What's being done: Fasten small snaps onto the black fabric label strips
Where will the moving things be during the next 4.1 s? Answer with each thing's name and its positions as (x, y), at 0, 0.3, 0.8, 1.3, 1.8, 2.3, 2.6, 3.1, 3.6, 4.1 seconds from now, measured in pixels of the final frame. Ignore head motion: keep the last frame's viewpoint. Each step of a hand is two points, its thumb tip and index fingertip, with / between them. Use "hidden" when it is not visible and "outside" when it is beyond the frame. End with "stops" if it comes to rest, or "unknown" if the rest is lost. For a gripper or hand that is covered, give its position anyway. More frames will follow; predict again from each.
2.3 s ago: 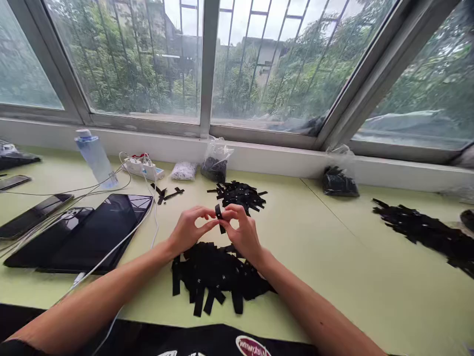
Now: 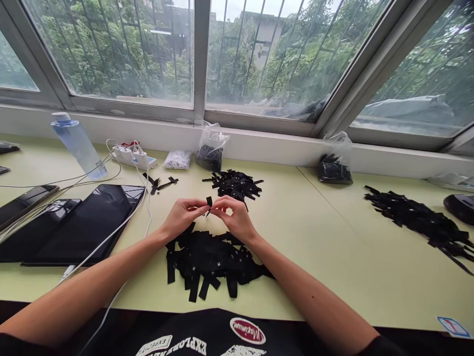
left hand: (210, 208)/(213, 207) (210, 209)/(213, 209) (211, 210)/(211, 210) (207, 215)/(207, 216) (203, 212)/(204, 215) (209, 206)/(208, 203) (210, 208)/(212, 206) stops
right hand: (211, 209)/(210, 211) (212, 209)/(212, 210) (213, 207)/(212, 208) (226, 206)/(216, 210) (223, 210)/(213, 214) (217, 212)/(210, 216) stops

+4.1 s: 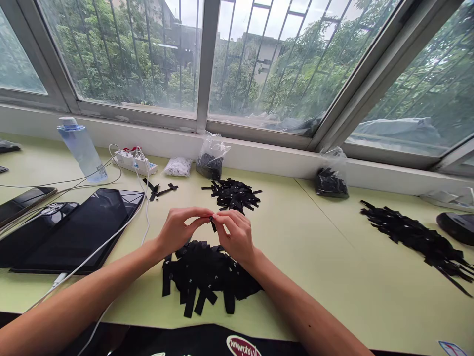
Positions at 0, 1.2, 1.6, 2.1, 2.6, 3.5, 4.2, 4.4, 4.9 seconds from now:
black fabric label strip: (213, 223) (210, 222) (239, 201) hidden hidden hidden hidden hidden hidden
black fabric label strip: hidden hidden hidden hidden (225, 247) (213, 225) (206, 218) (207, 220) (203, 210)
right hand: (217, 220)/(213, 222) (218, 223)/(210, 221) (240, 201)/(235, 194) (238, 217)/(234, 219) (231, 248)/(231, 245) (217, 226)/(217, 227) (218, 215)/(218, 218) (216, 222)/(209, 220) (216, 219)/(208, 216)

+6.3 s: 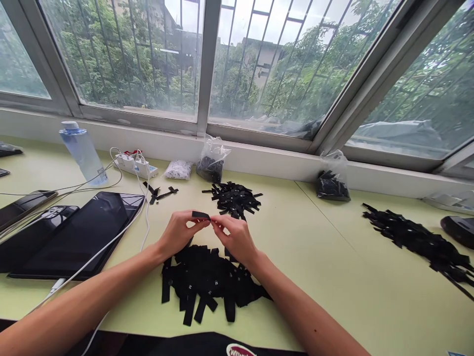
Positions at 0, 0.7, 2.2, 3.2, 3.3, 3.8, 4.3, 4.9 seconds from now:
black fabric label strip: (201, 216) (203, 214) (202, 214) (200, 212) (200, 212) (207, 221) (209, 223) (208, 226)
right hand: (214, 224)/(208, 221) (215, 225)/(208, 222) (213, 228)/(210, 230) (210, 222)/(206, 223) (210, 220)/(206, 221) (217, 225)/(217, 228) (215, 222)/(214, 227) (217, 222)/(212, 225)

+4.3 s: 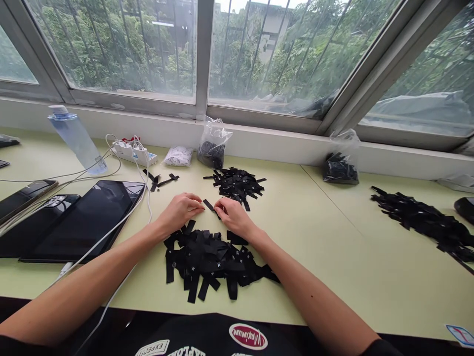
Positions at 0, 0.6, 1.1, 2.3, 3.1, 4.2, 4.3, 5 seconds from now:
black fabric label strip: (212, 209) (211, 212) (210, 210) (198, 196) (206, 200) (211, 206) (211, 206) (216, 204)
left hand: (204, 209)/(208, 210) (203, 209)/(207, 206) (203, 206)/(204, 209) (203, 198)/(200, 198) (208, 202)/(211, 197) (212, 211)/(217, 201) (211, 212)/(217, 201) (204, 208)/(207, 210)
right hand: (218, 208)/(216, 213) (219, 208)/(215, 211) (216, 214)/(217, 217) (214, 207)/(211, 204) (217, 201)/(215, 200) (214, 202)/(217, 196) (215, 202)/(214, 197) (225, 200)/(219, 201)

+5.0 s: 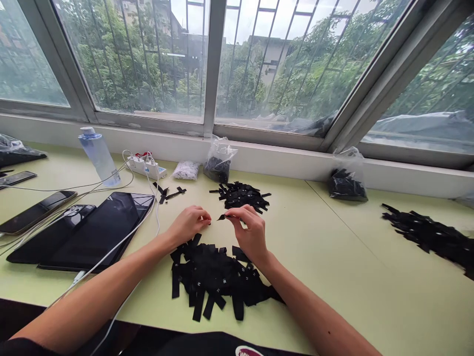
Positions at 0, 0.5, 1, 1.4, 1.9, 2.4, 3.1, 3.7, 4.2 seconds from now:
black fabric label strip: (222, 218) (221, 226) (218, 229) (218, 225) (219, 225) (220, 223) (223, 223) (255, 207) hidden
small snap ring: hidden (210, 224) (213, 214) (217, 219) hidden hidden hidden hidden hidden
left hand: (210, 222)/(212, 224) (209, 223)/(210, 224) (213, 215)/(213, 214) (216, 219)/(216, 218) (217, 221)/(215, 221) (216, 222)/(215, 222) (218, 225)/(212, 228) (214, 218)/(216, 219) (217, 222)/(219, 222)
right hand: (231, 214)/(225, 215) (229, 224)/(220, 229) (228, 228)/(217, 234) (227, 224)/(218, 229) (226, 223)/(220, 227) (224, 222)/(220, 221) (223, 224)/(221, 224) (255, 202)/(252, 198) (249, 260)/(252, 254)

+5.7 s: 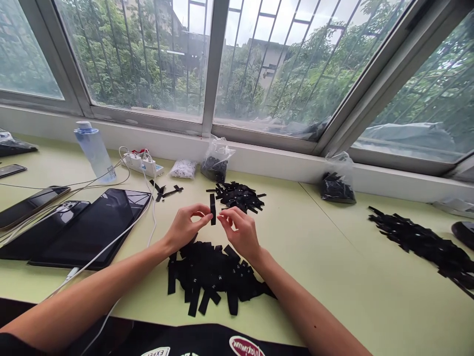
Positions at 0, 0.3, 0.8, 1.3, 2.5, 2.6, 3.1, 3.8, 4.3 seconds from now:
black fabric label strip: (213, 209) (213, 208) (215, 217) (218, 220) (213, 217) (213, 217) (211, 215) (210, 215) (210, 220)
left hand: (213, 216)/(214, 217) (215, 218)/(216, 217) (212, 214)/(214, 215) (212, 215)/(213, 214) (212, 219)/(218, 219) (212, 219)/(218, 220) (211, 219)/(212, 224) (210, 218)/(209, 226) (210, 222)/(209, 228)
right hand: (221, 218)/(219, 219) (219, 219)/(214, 216) (218, 217)/(214, 214) (222, 219)/(216, 217) (219, 223)/(214, 220) (220, 221)/(214, 219) (217, 222)/(211, 220) (218, 221)/(210, 218) (215, 224)/(211, 227)

